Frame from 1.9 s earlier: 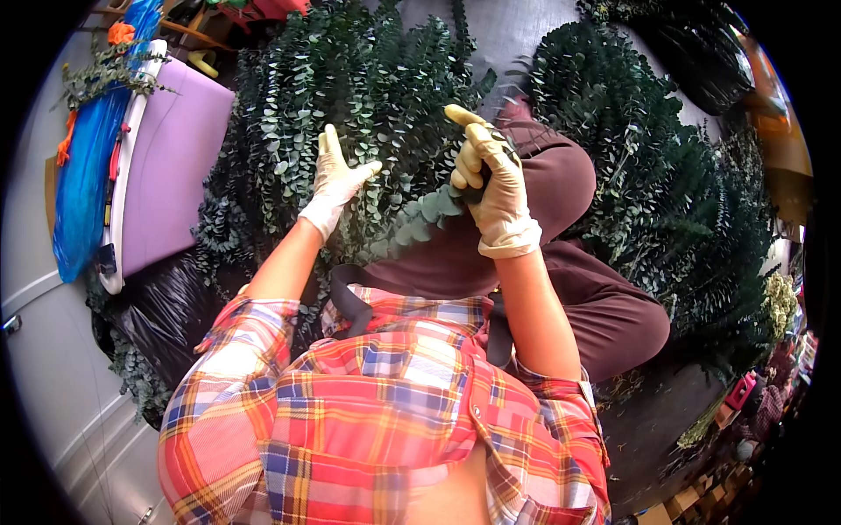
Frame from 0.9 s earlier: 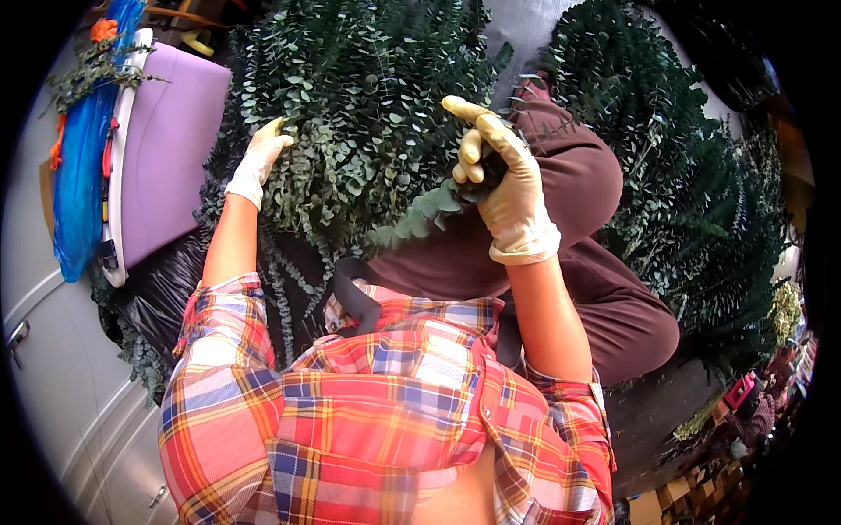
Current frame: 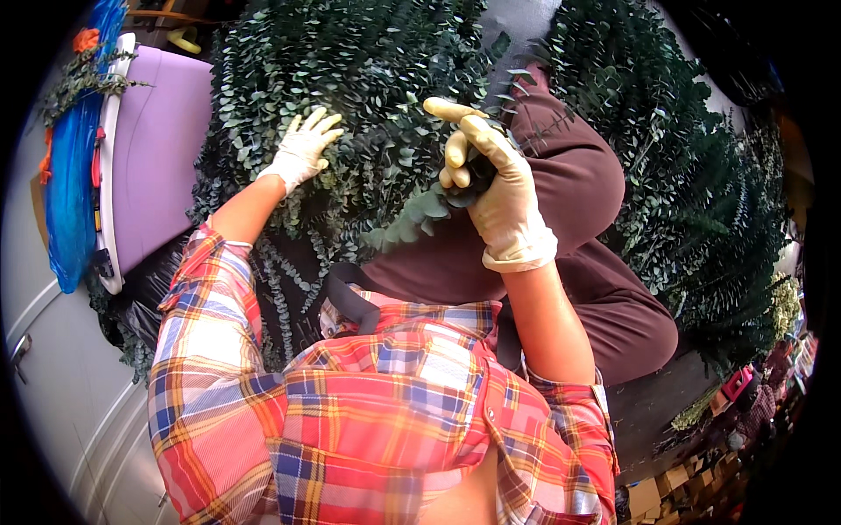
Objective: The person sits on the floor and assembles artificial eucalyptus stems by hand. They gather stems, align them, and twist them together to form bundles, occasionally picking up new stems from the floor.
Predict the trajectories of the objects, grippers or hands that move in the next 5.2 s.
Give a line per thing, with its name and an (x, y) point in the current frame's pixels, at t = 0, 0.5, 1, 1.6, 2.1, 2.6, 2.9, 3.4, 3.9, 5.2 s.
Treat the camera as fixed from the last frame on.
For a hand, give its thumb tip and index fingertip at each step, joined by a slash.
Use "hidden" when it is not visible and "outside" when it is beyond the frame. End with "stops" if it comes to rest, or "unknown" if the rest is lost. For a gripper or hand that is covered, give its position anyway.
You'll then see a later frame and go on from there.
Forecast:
bunch of green eucalyptus stems: (463, 188) (466, 193) (462, 189) (462, 175) (453, 164) (458, 166) (459, 155) (465, 184) (466, 192) (458, 163)
green eucalyptus stem: hidden hidden hidden (341, 118) (401, 118) (433, 143) hidden hidden hidden hidden
left hand: (322, 162)/(342, 130) (332, 148)/(343, 122) (388, 172)/(396, 135) (346, 131)/(360, 120) (358, 174)/(394, 161) (378, 194)/(399, 186) (382, 198)/(394, 183) (336, 211)/(365, 186) (346, 128)/(335, 106) (330, 195)/(344, 177)
right hand: (474, 118)/(436, 108) (481, 120)/(442, 110) (475, 119)/(436, 107) (471, 115)/(444, 102) (471, 108)/(456, 80) (473, 116)/(462, 85) (470, 127)/(452, 111) (498, 117)/(469, 97) (461, 129)/(448, 104) (464, 116)/(463, 92)

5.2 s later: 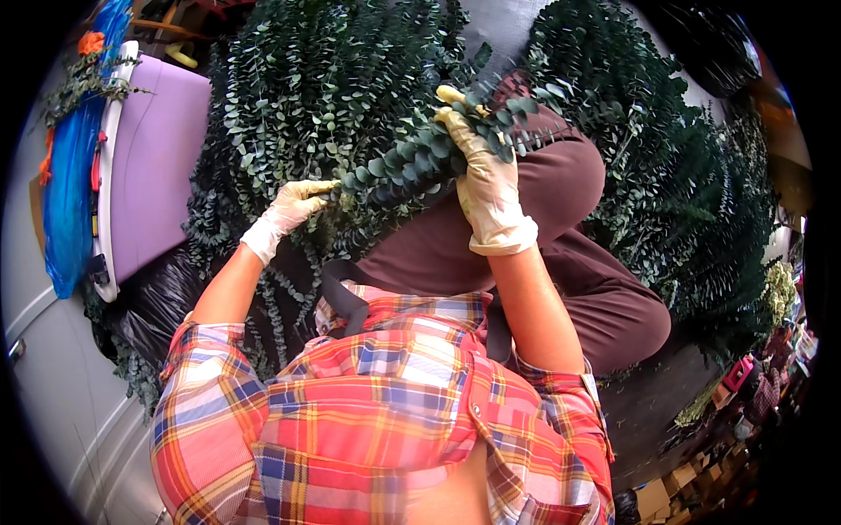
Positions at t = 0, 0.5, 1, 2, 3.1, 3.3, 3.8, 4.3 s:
left hand: (323, 202)/(336, 184) (353, 147)/(330, 105) (292, 133)/(279, 97) (303, 134)/(278, 96) (314, 140)/(312, 118) (316, 139)/(306, 108) (338, 129)/(325, 124) (328, 130)/(340, 124)
right hand: (448, 113)/(446, 92) (444, 118)/(436, 102) (439, 119)/(427, 104) (434, 123)/(422, 110) (426, 125)/(410, 113) (424, 126)/(408, 114) (424, 126)/(408, 114) (434, 114)/(429, 93)

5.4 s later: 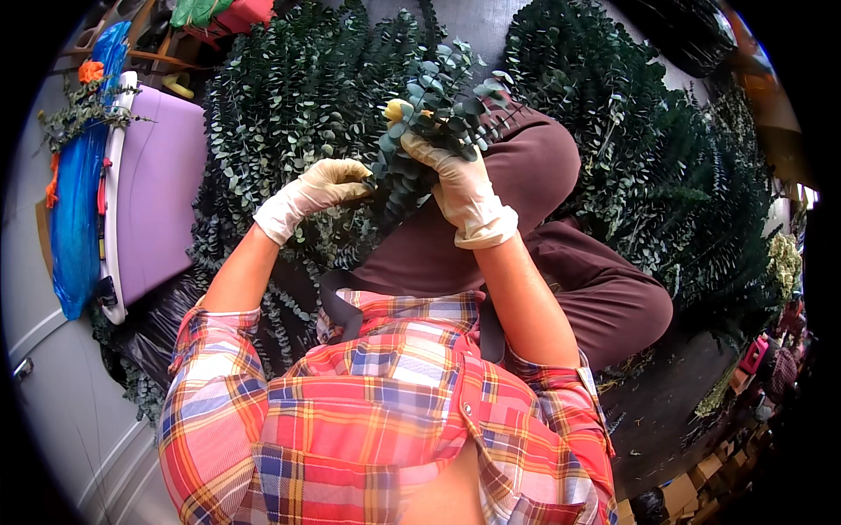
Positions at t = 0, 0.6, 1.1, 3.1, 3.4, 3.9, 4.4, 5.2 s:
bunch of green eucalyptus stems: (427, 138) (429, 159) (421, 160) (473, 104) (609, 48) (660, 7) (583, 41) (588, 126)
left hand: (364, 191)/(371, 182) (358, 169)/(364, 166) (293, 159)/(296, 146) (440, 185)/(445, 161) (519, 97)/(528, 93) (668, 36)/(671, 35) (600, 24)/(601, 29) (602, 123)/(600, 127)
right hand: (405, 138)/(403, 115) (415, 135)/(407, 115) (405, 138)/(398, 119) (473, 85)/(467, 59) (680, 38)/(670, 2) (796, 245)/(797, 223) (642, 165)/(645, 165) (618, 227)/(627, 222)

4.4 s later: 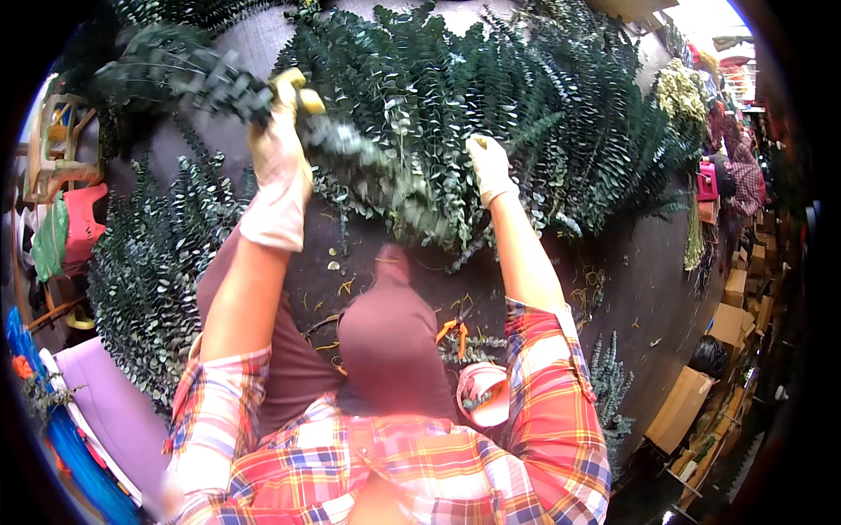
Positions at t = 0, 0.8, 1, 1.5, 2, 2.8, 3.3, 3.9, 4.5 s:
bunch of green eucalyptus stems: (282, 115) (363, 176) (367, 174) (395, 178) (418, 178) (425, 189) (429, 181) (428, 188) (389, 176)
green eucalyptus stem: hidden hidden hidden (452, 169) (454, 160) (480, 144) (500, 160) (492, 126) hidden
left hand: (284, 80)/(297, 76) (373, 164)/(381, 162) (382, 162)/(389, 158) (419, 192)/(428, 181) (439, 218)/(444, 204) (448, 243)/(458, 219) (455, 245)/(461, 215) (448, 254)/(456, 229) (407, 180)/(417, 182)
right hand: (466, 140)/(471, 135) (477, 219)/(485, 206) (457, 166)/(478, 146) (454, 217)/(460, 197) (449, 233)/(458, 208) (468, 160)/(485, 133) (465, 194)/(476, 171) (470, 164)/(456, 140) (483, 165)/(499, 169)

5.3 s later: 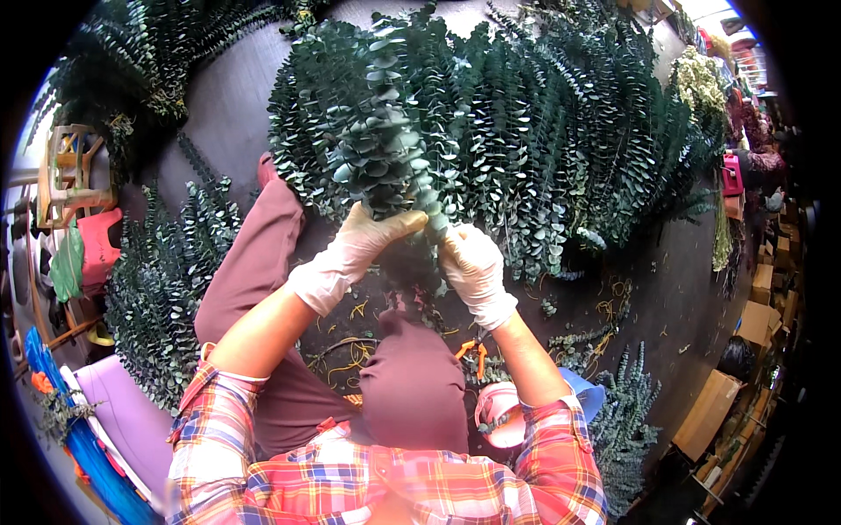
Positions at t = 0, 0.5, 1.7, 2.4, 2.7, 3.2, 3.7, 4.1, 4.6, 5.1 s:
bunch of green eucalyptus stems: (392, 190) (368, 178) (350, 185) (376, 183) (360, 181) (359, 178) (368, 181) (359, 181) (369, 186) (380, 176)
green eucalyptus stem: hidden hidden hidden hidden hidden hidden hidden hidden (533, 193) (417, 185)
left hand: (422, 218)/(418, 197) (400, 208)/(395, 183) (377, 192)/(385, 185) (397, 206)/(393, 189) (387, 196)/(391, 177) (376, 189)/(381, 181) (381, 196)/(385, 184) (382, 195)/(385, 184) (394, 201)/(396, 192) (399, 203)/(398, 177)
right hand: (451, 243)/(436, 224) (425, 248)/(413, 232) (497, 170)/(505, 161) (411, 234)/(409, 211) (389, 221)/(389, 208) (534, 174)/(550, 171) (431, 204)/(427, 167) (473, 162)/(486, 138) (539, 178)/(551, 159) (443, 250)/(445, 220)

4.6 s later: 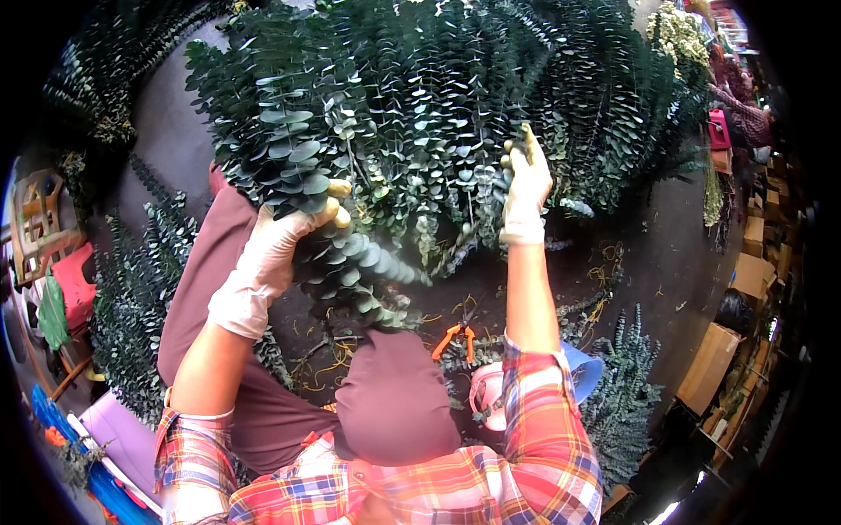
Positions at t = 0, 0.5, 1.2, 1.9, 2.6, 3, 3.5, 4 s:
bunch of green eucalyptus stems: (305, 190) (316, 176) (319, 189) (332, 185) (317, 184) (304, 179) (312, 182) (296, 184)
green eucalyptus stem: (506, 164) (366, 176) hidden hidden hidden hidden hidden hidden
left hand: (332, 205)/(340, 190) (339, 207)/(339, 172) (339, 211)/(345, 190) (341, 214)/(346, 175) (340, 214)/(341, 179) (334, 190)/(333, 180) (341, 209)/(332, 181) (331, 216)/(323, 175)
right hand: (511, 147)/(523, 125) (406, 245)/(402, 213) (511, 135)/(533, 123) (413, 238)/(406, 206) (487, 112)/(509, 98) (460, 161)/(462, 130) (375, 254)/(354, 220) (461, 106)/(488, 90)

